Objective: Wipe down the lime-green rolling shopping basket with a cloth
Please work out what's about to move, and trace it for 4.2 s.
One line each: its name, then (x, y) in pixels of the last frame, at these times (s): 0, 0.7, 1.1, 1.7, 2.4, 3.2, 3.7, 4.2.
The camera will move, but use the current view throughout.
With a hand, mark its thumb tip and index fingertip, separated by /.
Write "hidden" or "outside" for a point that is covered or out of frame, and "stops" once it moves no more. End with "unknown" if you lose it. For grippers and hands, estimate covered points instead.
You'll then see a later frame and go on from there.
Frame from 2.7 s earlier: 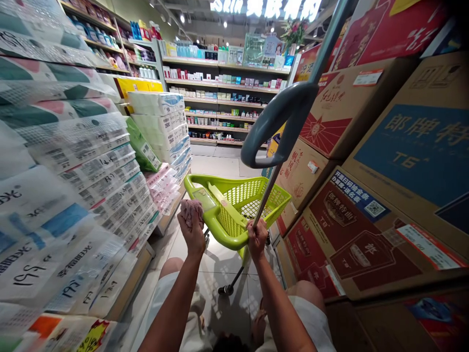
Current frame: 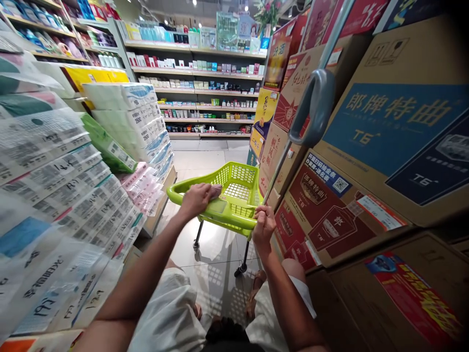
lime-green rolling shopping basket: (229, 198) (218, 195) (218, 200) (217, 202) (218, 199) (224, 213) (217, 224) (218, 219)
pale pink cleaning cloth: (213, 192) (226, 214) (178, 218) (173, 212) (188, 192) (194, 220) (165, 225) (176, 213)
left hand: (215, 189)/(212, 194) (236, 229)/(235, 225) (179, 214)/(168, 211) (178, 211)/(173, 209) (191, 195)/(189, 198) (216, 229)/(214, 224) (171, 228)/(164, 225) (173, 222)/(181, 219)
right hand: (263, 214)/(256, 219) (259, 214)/(252, 223) (260, 215)/(253, 225) (266, 213)/(262, 225) (233, 203)/(240, 213) (239, 202)/(239, 199) (247, 207)/(241, 202) (249, 207)/(243, 202)

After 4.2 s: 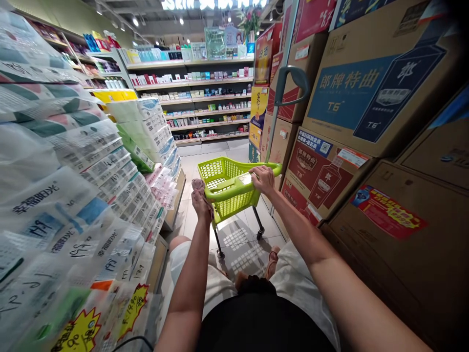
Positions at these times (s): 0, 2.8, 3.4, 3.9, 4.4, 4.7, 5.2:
pale pink cleaning cloth: (198, 186) (207, 197) (225, 202) (238, 195) (246, 191) (250, 183) (258, 170)
left hand: (197, 191)/(202, 191) (212, 201)/(209, 202) (226, 204)/(225, 202) (237, 197)/(240, 193) (245, 190)/(248, 189) (248, 185)/(251, 183) (255, 174)/(260, 173)
right hand: (253, 176)/(248, 175) (263, 178)/(255, 176) (260, 198)/(253, 205) (267, 193)/(262, 202) stops

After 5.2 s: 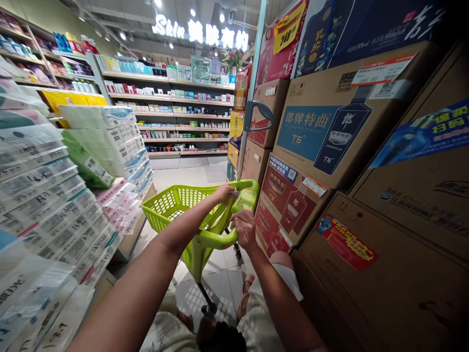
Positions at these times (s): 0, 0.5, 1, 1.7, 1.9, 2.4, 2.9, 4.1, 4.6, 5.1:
pale pink cleaning cloth: (233, 193) (198, 223) (188, 226) (199, 219) (191, 218) (187, 230) (201, 227) (201, 243) (200, 245) (185, 216)
left hand: (230, 197)/(235, 196) (184, 224)/(197, 218) (189, 234)/(190, 228) (195, 231)/(201, 220) (187, 231)/(193, 219) (189, 236)/(190, 226) (202, 238)/(204, 231) (208, 248)/(207, 245) (203, 248)/(200, 243) (187, 222)/(191, 218)
right hand: (238, 221)/(232, 231) (247, 218)/(240, 230) (247, 219)/(241, 230) (236, 216)/(238, 225) (233, 214)/(239, 222) (234, 215)/(240, 222) (230, 220)/(238, 224) stops

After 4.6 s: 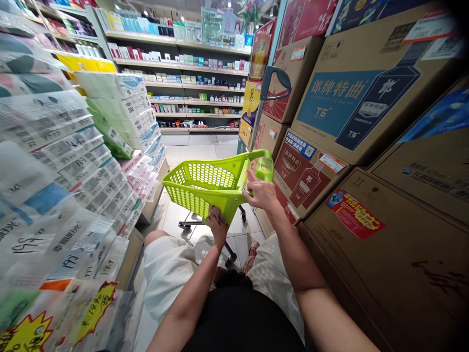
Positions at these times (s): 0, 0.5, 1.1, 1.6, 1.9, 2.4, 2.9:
pale pink cleaning cloth: (213, 212) (200, 187) (197, 187) (199, 190) (196, 191) (180, 189) (160, 190)
left hand: (216, 215)/(213, 211) (202, 192)/(205, 189) (198, 189)/(200, 188) (199, 194)/(203, 190) (194, 197)/(199, 192) (180, 196)/(183, 193) (164, 194)/(166, 191)
right hand: (243, 193)/(249, 195) (245, 192)/(251, 194) (250, 187)/(255, 191) (249, 182)/(251, 186) (229, 191)/(232, 194) (219, 199)/(222, 197) (218, 195)/(222, 191)

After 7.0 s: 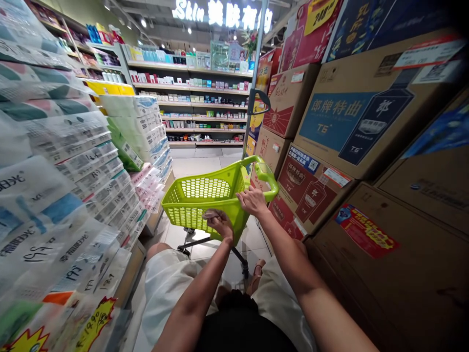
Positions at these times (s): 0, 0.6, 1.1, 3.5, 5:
lime-green rolling shopping basket: (215, 200) (218, 199) (219, 200) (231, 192) (230, 193)
pale pink cleaning cloth: (211, 215) (209, 199) (208, 204) (192, 208) (189, 220)
left hand: (223, 210)/(221, 206) (206, 210)/(209, 197) (198, 216)/(203, 203) (191, 217)/(195, 212) (198, 224)/(198, 219)
right hand: (237, 194)/(242, 198) (243, 190)/(246, 196) (228, 201)/(229, 201) (226, 219)/(226, 227) (223, 210)/(215, 215)

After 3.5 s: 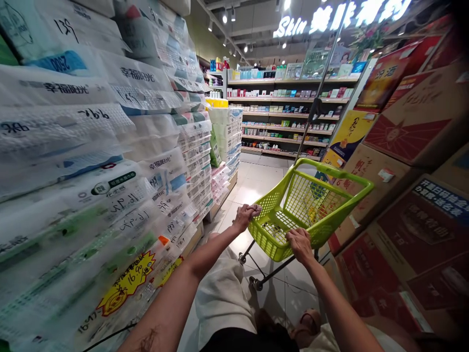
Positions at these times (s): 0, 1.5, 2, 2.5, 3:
pale pink cleaning cloth: (254, 209) (249, 219) (254, 221) (260, 224) (273, 206)
left hand: (251, 217)/(256, 214) (256, 227)/(257, 222) unknown
right hand: (289, 235)/(286, 244) (289, 224)/(276, 225) (289, 229)/(282, 243) unknown

